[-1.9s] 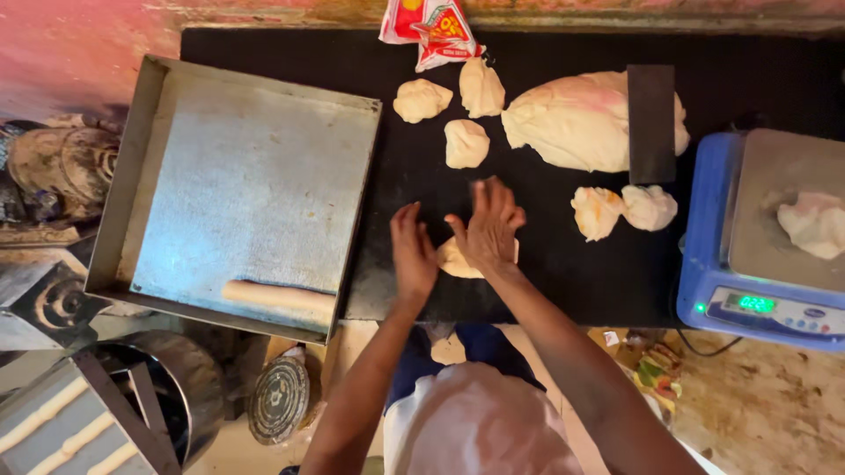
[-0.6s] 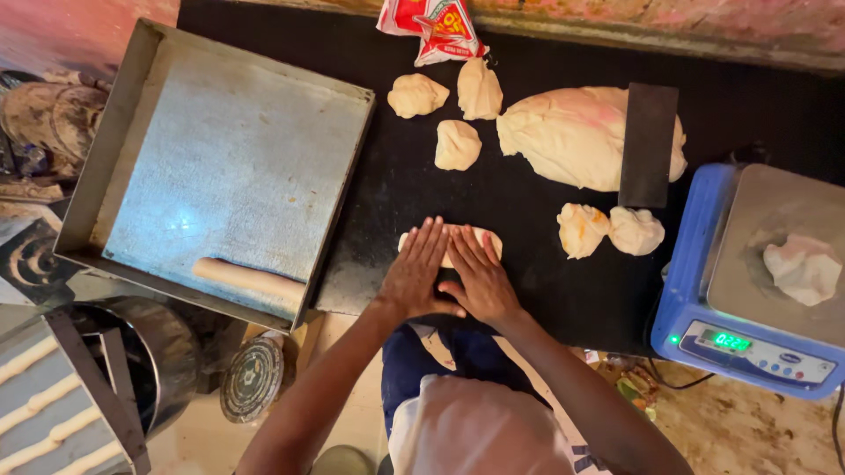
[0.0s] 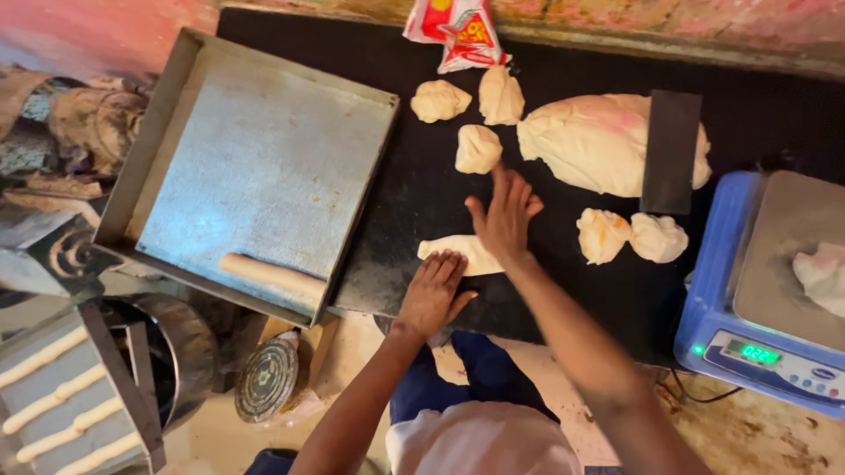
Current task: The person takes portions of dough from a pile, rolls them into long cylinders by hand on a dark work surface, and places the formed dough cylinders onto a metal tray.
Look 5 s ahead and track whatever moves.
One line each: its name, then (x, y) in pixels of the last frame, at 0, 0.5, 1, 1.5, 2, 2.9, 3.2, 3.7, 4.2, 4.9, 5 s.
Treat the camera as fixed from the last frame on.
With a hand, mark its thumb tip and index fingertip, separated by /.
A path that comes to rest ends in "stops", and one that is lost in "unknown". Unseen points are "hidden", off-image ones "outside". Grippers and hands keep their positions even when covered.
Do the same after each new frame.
pale dough portion: (465, 255) (472, 264) (468, 273) (469, 232) (465, 213) (466, 243) (461, 247) (465, 250) (467, 232) (449, 238) (451, 246)
left hand: (475, 290)/(464, 252) (462, 230)/(457, 219) (478, 281)/(469, 245) (477, 227)/(466, 190) (465, 158)/(443, 126) (461, 203)/(447, 166) (402, 257)/(371, 238) (454, 271)/(459, 240) (441, 180)/(441, 149) (394, 208)/(367, 180) (380, 238)/(354, 208)
right hand: (464, 195)/(497, 159) (486, 188)/(502, 162) (473, 280)/(485, 245) (472, 222)/(479, 188) (468, 165)/(481, 129) (474, 216)/(484, 181) (526, 251)/(536, 242) (479, 253)/(476, 246) (486, 193)/(483, 183) (511, 183)/(548, 120) (453, 180)/(497, 137)

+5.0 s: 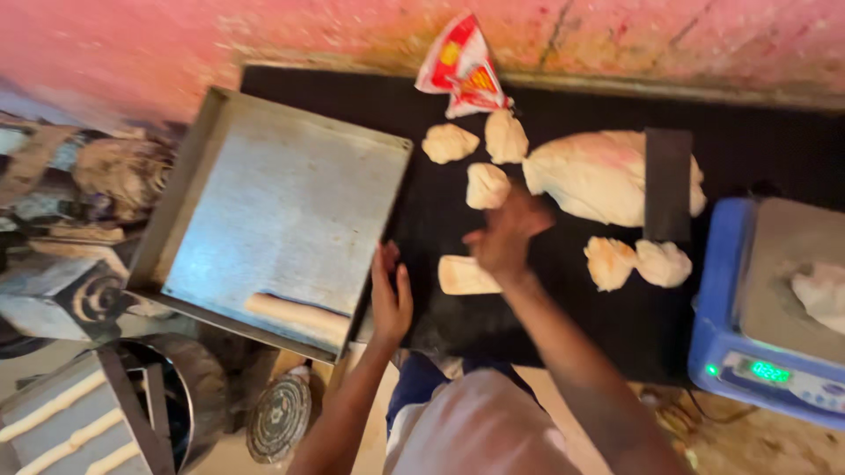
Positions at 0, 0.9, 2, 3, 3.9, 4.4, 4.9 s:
pale dough portion: (473, 274) (483, 252) (484, 273) (486, 283) (485, 271) (486, 268) (494, 278)
left hand: (401, 268)/(375, 241) (499, 235)/(489, 194) (485, 319)/(484, 288) (479, 326)/(487, 290) (466, 298)/(467, 268) (464, 300)/(463, 270) (471, 279)/(475, 258)
right hand: (472, 212)/(511, 171) (481, 222)/(498, 181) (476, 333)/(495, 289) (467, 344)/(498, 292) (489, 220)/(517, 182) (469, 211)/(493, 170) (494, 210)/(493, 187)

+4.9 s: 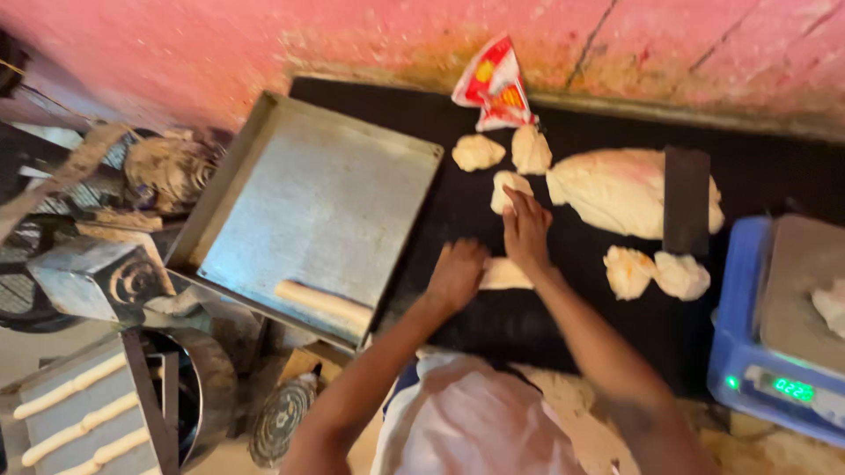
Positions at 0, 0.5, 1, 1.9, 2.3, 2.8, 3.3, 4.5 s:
pale dough portion: (502, 273) (494, 288) (497, 228) (492, 260) (493, 232) (496, 239) (492, 257) (497, 273)
left hand: (480, 275)/(485, 256) (502, 321)/(501, 273) (505, 229)/(505, 187) (496, 290)/(494, 259) (499, 240)/(505, 230) (453, 250)/(430, 228) (471, 255)/(446, 244) (512, 243)/(509, 214)
right hand: (506, 209)/(506, 189) (474, 344)/(505, 287) (480, 256)/(508, 200) (502, 343)/(514, 276) (478, 250)/(487, 191) (456, 227)/(471, 185) (513, 270)/(533, 246) (482, 260)/(498, 211)

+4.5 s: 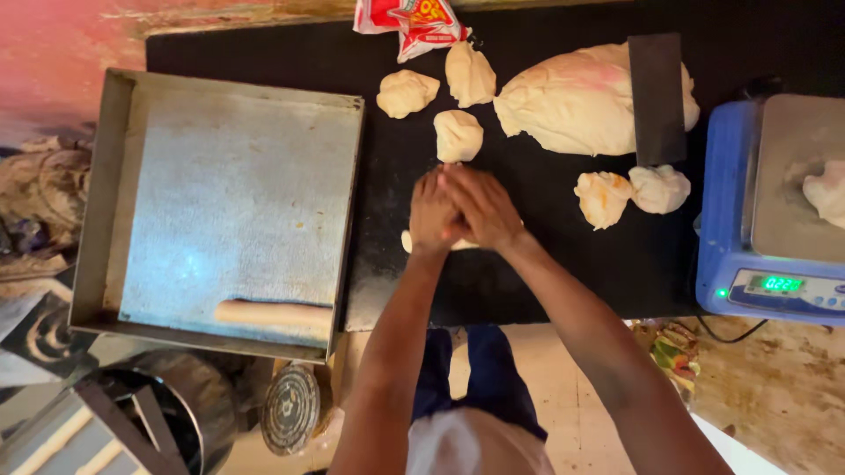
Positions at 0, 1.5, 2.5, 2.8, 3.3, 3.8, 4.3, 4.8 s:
pale dough portion: (461, 239) (463, 210) (462, 250) (458, 225) (453, 251) (456, 202) (462, 211) (457, 229)
left hand: (470, 200)/(460, 167) (491, 231)/(454, 166) (482, 334)/(458, 263) (478, 278)/(430, 208) (459, 334)/(419, 253) (464, 232)/(435, 161) (503, 269)/(468, 195) (470, 312)/(446, 240)
right hand: (439, 233)/(444, 173) (448, 213)/(468, 154) (461, 320)/(473, 261) (443, 225)/(439, 191) (443, 301)/(448, 261) (445, 217)/(456, 169) (468, 223)/(480, 178) (459, 298)/(481, 246)

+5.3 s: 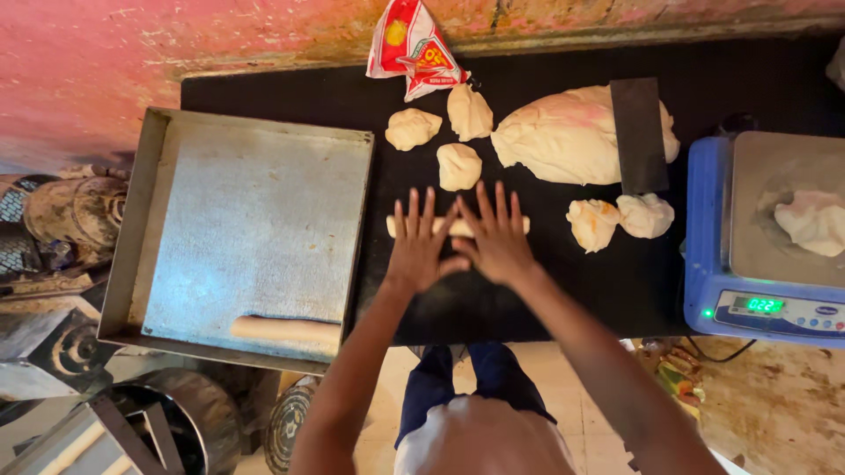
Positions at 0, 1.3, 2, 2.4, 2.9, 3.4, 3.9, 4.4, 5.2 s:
pale dough portion: (458, 227) (449, 208) (458, 254) (452, 253) (254, 287) (192, 325) (176, 330) (173, 335) (168, 324)
pale dough portion: (458, 166) (458, 166) (458, 166) (458, 166) (458, 166) (458, 166) (458, 166) (458, 166) (450, 246)
left hand: (471, 263)/(453, 205) (464, 227)/(446, 177) (407, 256)/(389, 233) (408, 257)/(394, 253) (176, 299)/(141, 289) (71, 353)/(28, 331) (115, 358)/(82, 344) (208, 352)/(193, 327) (402, 291)/(393, 261)
right hand: (454, 246)/(460, 200) (465, 213)/(465, 172) (525, 266)/(520, 236) (496, 274)/(497, 243) (295, 319)/(289, 296) (217, 343)/(215, 313) (229, 349)/(205, 319) (294, 312)/(292, 290) (446, 279)/(451, 268)

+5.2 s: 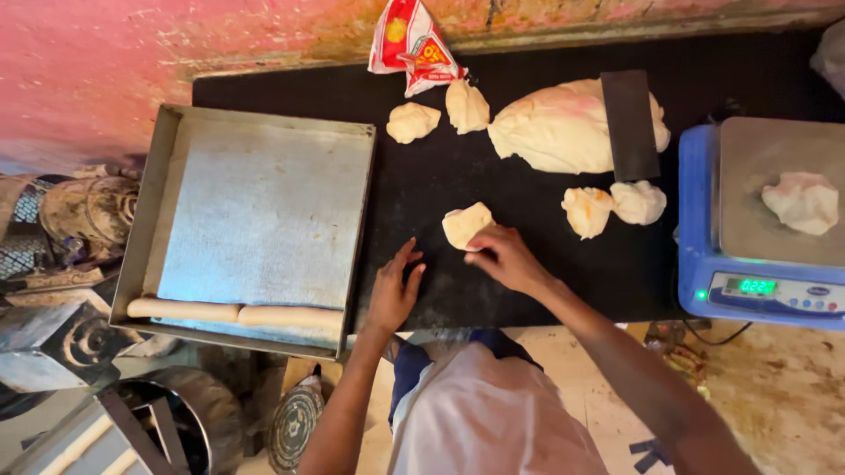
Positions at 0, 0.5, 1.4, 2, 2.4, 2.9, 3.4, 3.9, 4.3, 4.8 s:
pale dough portion: (467, 227) (454, 248) (489, 213) (486, 249) (504, 234) (477, 249) (470, 250) (467, 246) (469, 248) (469, 239)
left hand: (421, 270)/(412, 241) (443, 247)/(447, 240) (439, 255)/(419, 225) (439, 252)/(421, 224) (431, 252)/(421, 228) (430, 223)/(420, 205) (473, 200)/(461, 174) (467, 274)/(466, 239) (481, 276)/(465, 231) (463, 188)/(440, 159)
right hand: (464, 258)/(469, 248) (478, 233)/(489, 209) (470, 188)/(490, 171) (458, 248)/(477, 236) (459, 265)/(499, 224) (455, 202)/(461, 167) (480, 202)/(478, 173) (484, 273)/(478, 243) (476, 264)/(474, 236) (470, 186)/(475, 162)

